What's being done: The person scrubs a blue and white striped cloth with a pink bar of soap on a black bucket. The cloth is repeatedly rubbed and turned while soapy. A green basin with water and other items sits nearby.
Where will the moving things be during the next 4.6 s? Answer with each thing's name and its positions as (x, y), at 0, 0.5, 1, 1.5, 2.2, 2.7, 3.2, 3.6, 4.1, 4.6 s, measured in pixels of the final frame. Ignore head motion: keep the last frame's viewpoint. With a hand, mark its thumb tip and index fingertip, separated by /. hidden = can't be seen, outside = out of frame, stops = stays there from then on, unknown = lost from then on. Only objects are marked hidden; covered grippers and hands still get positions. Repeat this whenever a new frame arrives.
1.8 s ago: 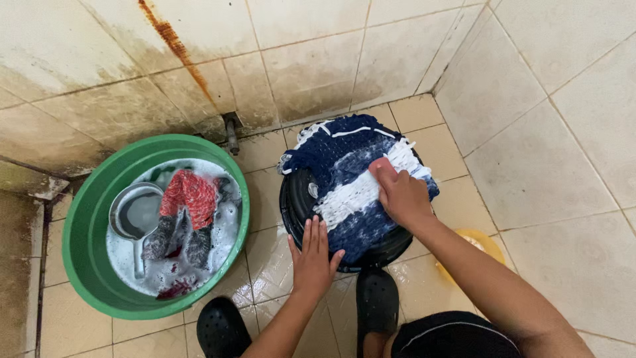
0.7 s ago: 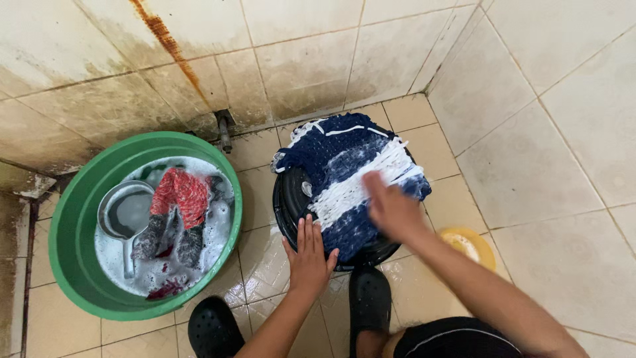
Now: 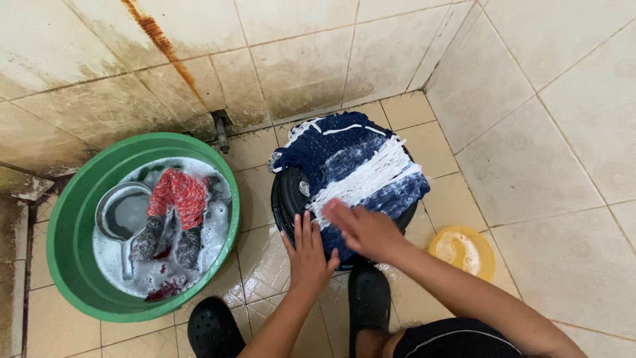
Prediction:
blue and white striped cloth: (351, 183) (347, 186) (344, 183) (344, 184) (350, 181) (350, 182) (349, 174) (350, 175) (351, 175) (331, 181)
pink scrub brush: (337, 212) (357, 189) (376, 165) (385, 155) (339, 181) (366, 177) (360, 192) (369, 194) (380, 203) (379, 183)
left hand: (335, 250)/(314, 223) (327, 220)/(315, 201) (330, 221)/(320, 206) (332, 226)/(323, 218) (332, 229)/(324, 220) (332, 233)/(325, 219) (304, 214)/(301, 201) (301, 201)/(293, 188) (303, 193)/(286, 166) (307, 228)/(285, 219)
right hand: (348, 233)/(337, 202) (361, 210)/(358, 180) (377, 185)/(378, 158) (383, 175)/(385, 151) (346, 203)/(343, 180) (372, 197)/(372, 167) (367, 215)/(371, 183) (371, 212)/(380, 190) (371, 231)/(396, 204) (384, 204)/(395, 179)

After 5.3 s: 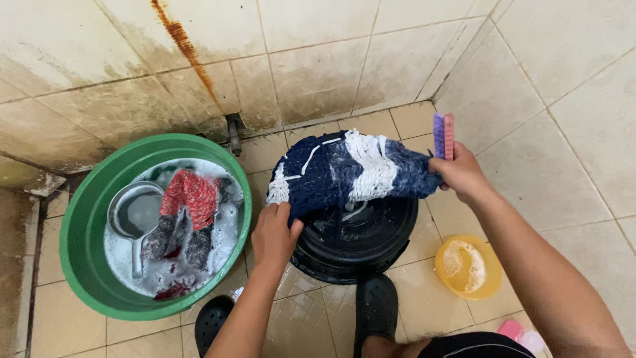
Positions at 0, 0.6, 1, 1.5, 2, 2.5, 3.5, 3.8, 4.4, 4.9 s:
blue and white striped cloth: (353, 173) (339, 193) stops
pink scrub brush: (444, 137) (388, 188) (346, 211) (337, 203) (327, 209) (329, 209) (317, 217) (366, 162) (333, 183) (346, 167)
left hand: (300, 224)/(287, 212) (331, 249)/(327, 223) (344, 261)/(345, 235) (346, 263)/(346, 236) (346, 264)/(346, 237) (347, 264)/(346, 237) (336, 267)/(331, 240) (335, 266)/(331, 238) (325, 256)/(318, 228) (325, 256)/(319, 229)
right hand: (428, 167)/(430, 160) (396, 208)/(405, 193) (352, 225)/(335, 209) (345, 219)/(323, 210) (337, 221)/(318, 214) (339, 221)/(324, 212) (328, 230)/(311, 208) (368, 178)/(364, 155) (339, 202)/(331, 182) (349, 186)/(346, 168)

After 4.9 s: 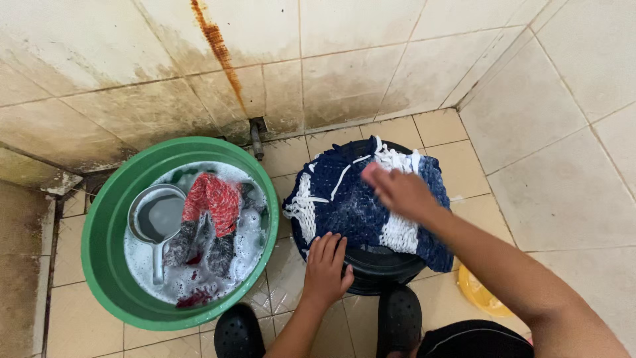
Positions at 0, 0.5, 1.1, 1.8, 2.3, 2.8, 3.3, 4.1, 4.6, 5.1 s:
pink scrub brush: (373, 175) (362, 185) (357, 189) (335, 214) (334, 224) (325, 222) (338, 203) (379, 161) (346, 193) (350, 176)
right hand: (376, 195)/(372, 176) (367, 205)/(361, 180) (361, 210)/(359, 194) (346, 229)/(338, 214) (348, 243)/(338, 225) (339, 236)/(331, 221) (348, 221)/(342, 194) (380, 176)/(374, 161) (353, 212)/(342, 196) (354, 187)/(348, 179)

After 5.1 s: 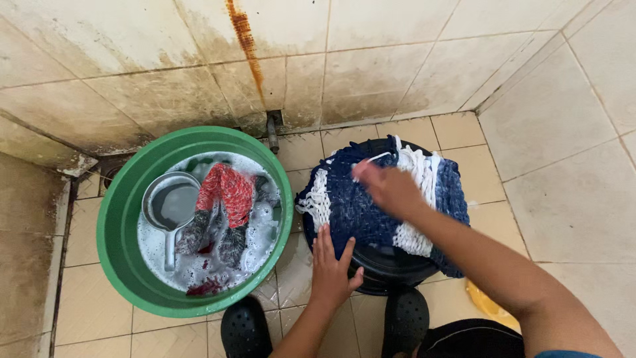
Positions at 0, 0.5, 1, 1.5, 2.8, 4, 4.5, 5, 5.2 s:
pink scrub brush: (365, 173) (343, 197) (336, 200) (340, 201) (365, 164) (345, 185) (390, 160) (387, 183) (341, 232)
left hand: (361, 268)/(352, 238) (360, 270)/(352, 238) (361, 270)/(352, 238) (360, 269)/(351, 237) (360, 269)/(352, 237) (360, 269)/(352, 237) (361, 270)/(353, 238) (358, 269)/(344, 233) (356, 266)/(331, 231)
right hand: (367, 185)/(362, 176) (352, 210)/(343, 198) (345, 212)/(339, 200) (350, 219)/(344, 202) (364, 185)/(362, 157) (352, 207)/(348, 181) (391, 174)/(395, 151) (384, 202)/(389, 171) (351, 252)/(344, 216)

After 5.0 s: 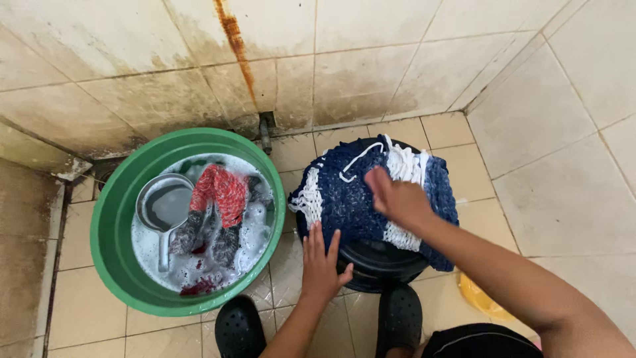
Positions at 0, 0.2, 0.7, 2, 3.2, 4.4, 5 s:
pink scrub brush: (378, 180) (333, 229) (345, 213) (474, 262) (344, 217) (398, 183) (401, 174)
left hand: (351, 265)/(336, 229) (349, 263)/(324, 228) (350, 263)/(323, 227) (367, 245)/(368, 222) (340, 235)/(319, 209) (336, 236)/(326, 213) (339, 246)/(327, 224)
right hand: (375, 198)/(379, 167) (343, 248)/(336, 213) (351, 234)/(348, 198) (471, 277)/(481, 275) (351, 238)/(340, 201) (401, 205)/(393, 177) (395, 196)/(393, 168)

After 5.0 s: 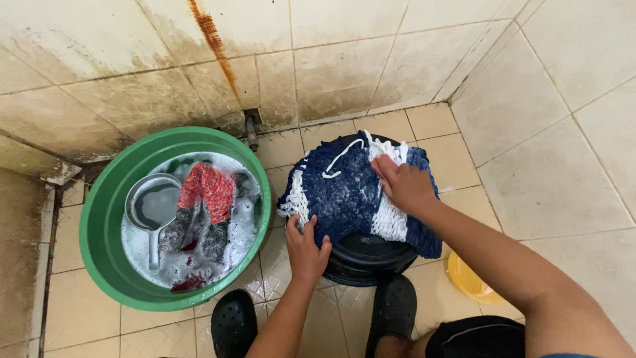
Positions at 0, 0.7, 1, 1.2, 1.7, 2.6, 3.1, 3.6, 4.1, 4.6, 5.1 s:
pink scrub brush: (383, 167) (347, 189) (361, 178) (348, 169) (352, 170) (341, 179) (331, 172) (319, 191) (309, 189) (314, 192) (307, 186)
left hand: (326, 238)/(314, 218) (324, 232)/(305, 203) stops
right hand: (378, 188)/(375, 162) (348, 208)/(346, 183) (362, 193)/(365, 174) (349, 184)/(347, 165) (357, 189)/(350, 162) (347, 198)/(339, 177) (336, 188)/(331, 173) (327, 208)/(321, 192) (319, 205)/(309, 190) (327, 204)/(319, 183) (319, 200)/(309, 177)

